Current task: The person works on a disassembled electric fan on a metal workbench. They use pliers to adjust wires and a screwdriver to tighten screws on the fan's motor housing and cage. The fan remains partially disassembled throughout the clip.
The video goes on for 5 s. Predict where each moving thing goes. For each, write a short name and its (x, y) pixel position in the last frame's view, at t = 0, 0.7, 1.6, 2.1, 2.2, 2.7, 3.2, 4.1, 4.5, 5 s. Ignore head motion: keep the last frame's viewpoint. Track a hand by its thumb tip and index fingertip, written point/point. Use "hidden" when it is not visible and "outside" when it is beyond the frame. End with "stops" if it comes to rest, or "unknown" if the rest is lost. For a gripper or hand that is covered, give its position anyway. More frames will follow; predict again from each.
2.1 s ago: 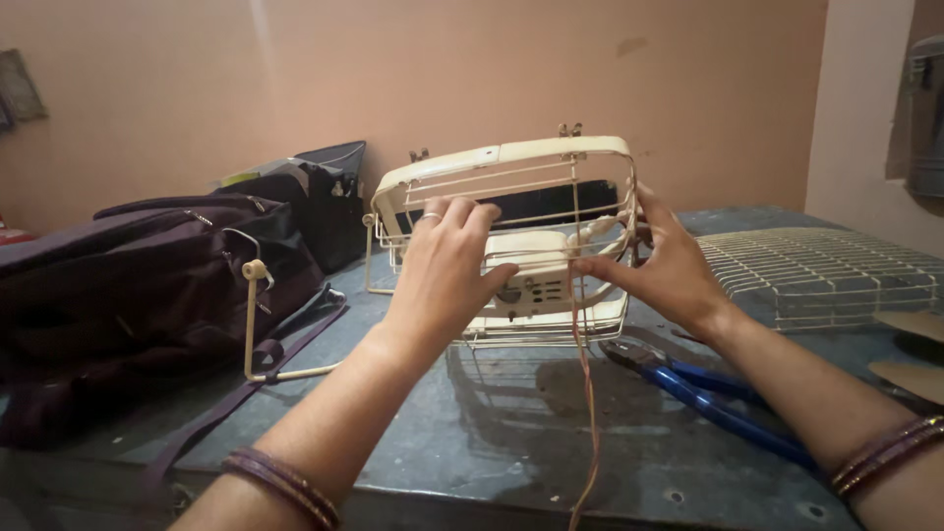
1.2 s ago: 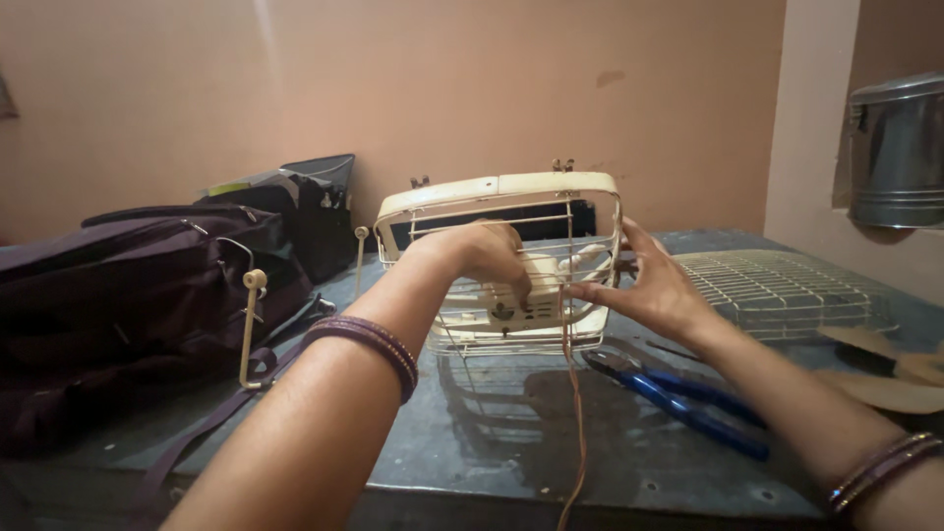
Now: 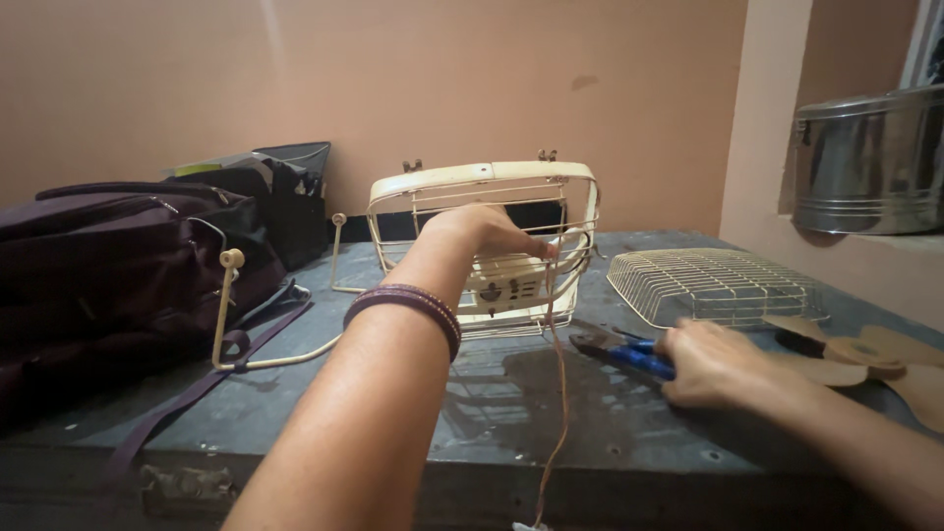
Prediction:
blue-handled pliers: (642, 357) (629, 308) (607, 318) (606, 321) (605, 321) (598, 320) stops
left hand: (555, 260)/(511, 238) (558, 245)/(520, 223) stops
right hand: (678, 384)/(662, 361) (680, 366)/(688, 318) (651, 397)/(656, 343) (638, 398)/(655, 346) (636, 396)/(657, 350) (616, 388)/(648, 347) (612, 390)/(640, 352) (598, 388)/(636, 360) (622, 387)/(633, 341) (626, 389)/(645, 346)

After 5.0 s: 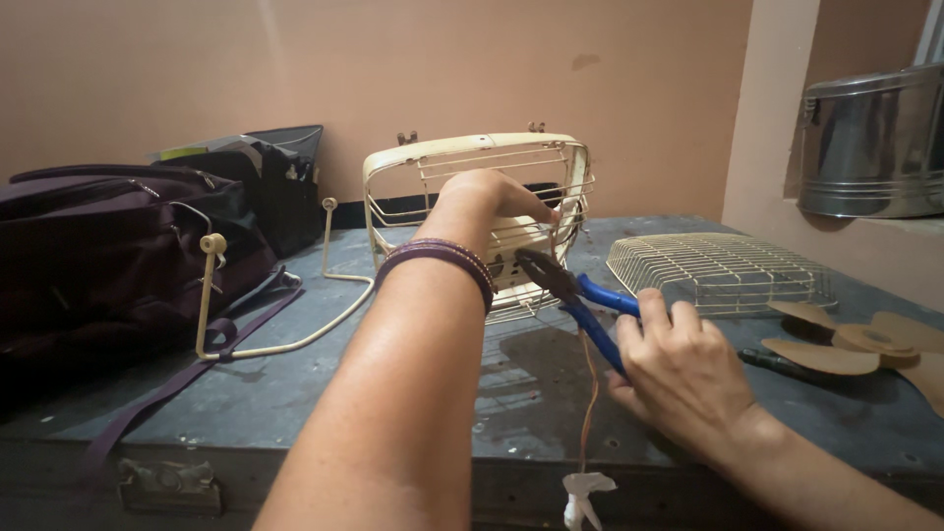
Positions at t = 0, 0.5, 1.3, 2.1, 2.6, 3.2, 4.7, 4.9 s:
blue-handled pliers: (590, 307) (583, 311) (582, 316) (597, 304) (597, 306) (599, 314) (614, 339) (612, 347)
right hand: (621, 375)/(641, 332) (581, 391)/(622, 335) (582, 383)/(611, 354) (635, 360)/(639, 326) (623, 377)/(639, 324) (626, 387)/(647, 341) (638, 340)/(610, 366) (642, 379)/(601, 373)

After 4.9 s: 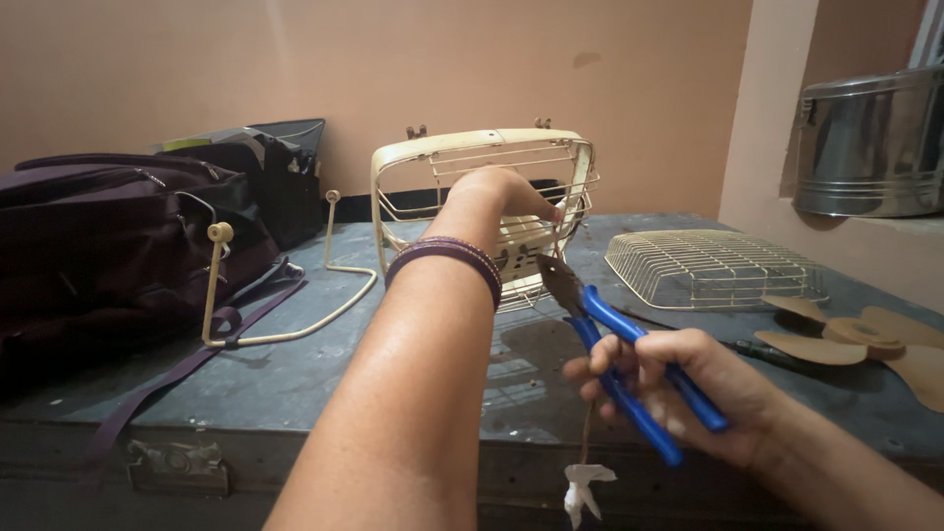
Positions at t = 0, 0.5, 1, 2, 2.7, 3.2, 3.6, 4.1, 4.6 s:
blue-handled pliers: (614, 339) (587, 351) (580, 331) (586, 327) (587, 323) (589, 317) (597, 315) (606, 293) (617, 279)
right hand: (644, 371)/(603, 365) (610, 357)/(548, 365) (606, 334)/(536, 337) (609, 335)/(551, 346) (600, 345)/(579, 352) (596, 355)/(587, 364) (606, 359)/(599, 363) (638, 349)/(636, 321) (655, 328)/(643, 286)

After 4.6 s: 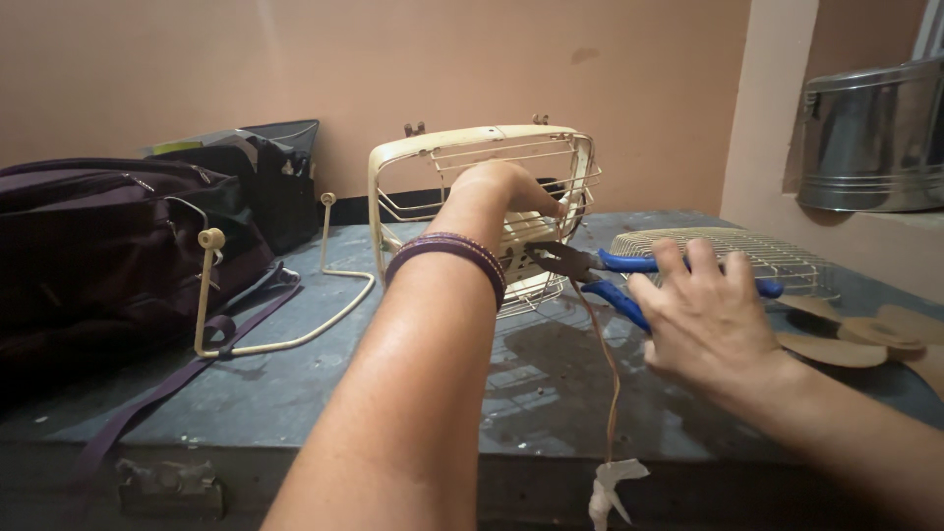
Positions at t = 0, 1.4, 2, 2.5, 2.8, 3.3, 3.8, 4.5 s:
blue-handled pliers: (622, 280) (603, 324) (602, 324) (598, 322) (596, 318) (618, 283) (619, 274) (650, 321)
right hand: (661, 329)/(649, 287) (620, 325)/(578, 351) (624, 321)/(588, 351) (612, 330)/(591, 357) (600, 345)/(604, 363) (645, 319)/(652, 305) (658, 307)/(673, 297) (680, 361)/(688, 356)

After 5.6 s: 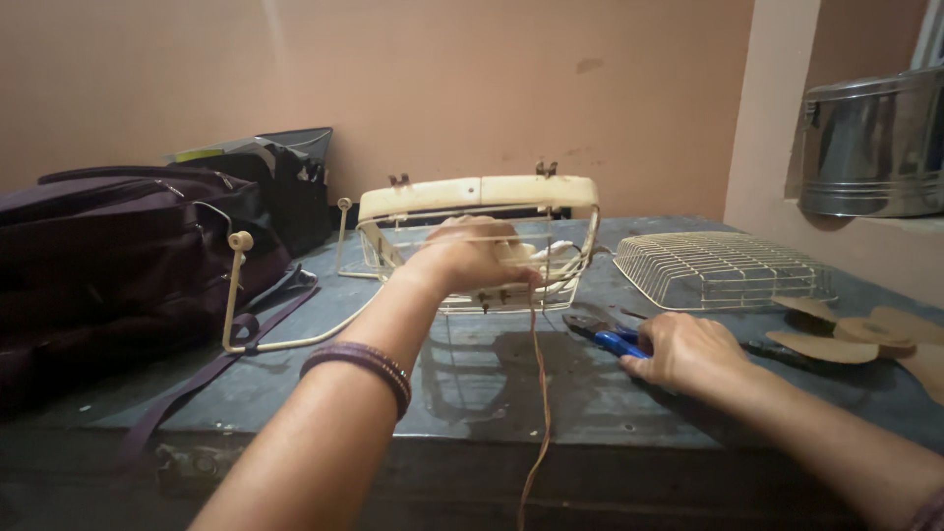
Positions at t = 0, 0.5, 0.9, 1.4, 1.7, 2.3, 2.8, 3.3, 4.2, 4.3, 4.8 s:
cream fan cage with motor and cord: (481, 245) (477, 258) (477, 262) (474, 262) (474, 267) (472, 276) (471, 292) stops
blue-handled pliers: (622, 341) (624, 339) (653, 359) stops
long dark screwdriver: (752, 347) (752, 347) (752, 347) (752, 347) (752, 347) (752, 347) (752, 347) (752, 347) (735, 342) (735, 342) (714, 333)
left hand: (539, 283)/(515, 248) (533, 303)/(514, 260) (539, 311)/(510, 275) (515, 334)/(493, 251) (484, 345)/(482, 334) (495, 323)/(510, 315) (507, 322)/(514, 311) (504, 330)/(511, 317) (504, 327)/(516, 320) stops
right hand: (625, 364)/(649, 353) (625, 358)/(648, 347) (550, 307)/(573, 195) (533, 288)/(524, 207) (528, 290)/(517, 212) (520, 311)/(512, 224) (521, 334)/(512, 244) (671, 292)/(675, 273) (751, 349)/(741, 344) (744, 352)/(736, 341) (721, 344)/(717, 333)

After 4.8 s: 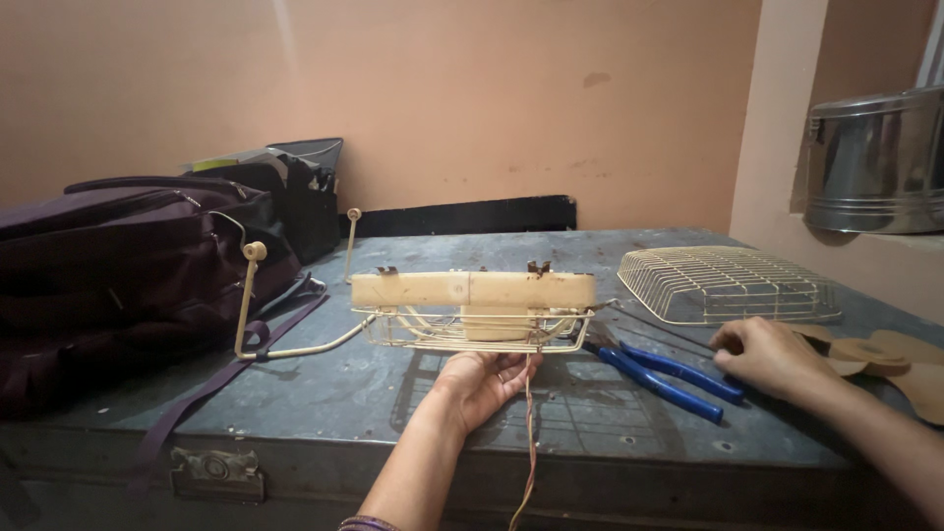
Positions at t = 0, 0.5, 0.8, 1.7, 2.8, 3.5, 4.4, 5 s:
cream fan cage with motor and cord: (475, 311) (479, 310) (482, 308) (487, 311) (493, 312) stops
long dark screwdriver: (715, 348) (697, 327) (639, 250) (546, 175) (507, 184) (503, 182) (500, 187) (499, 189)
right hand: (722, 359)/(718, 347) (699, 314)/(686, 311) (667, 243)/(653, 236) (564, 110)/(568, 112) (511, 127)/(529, 130) (506, 124)/(520, 130) (500, 127)/(515, 132) (499, 150)/(502, 164)

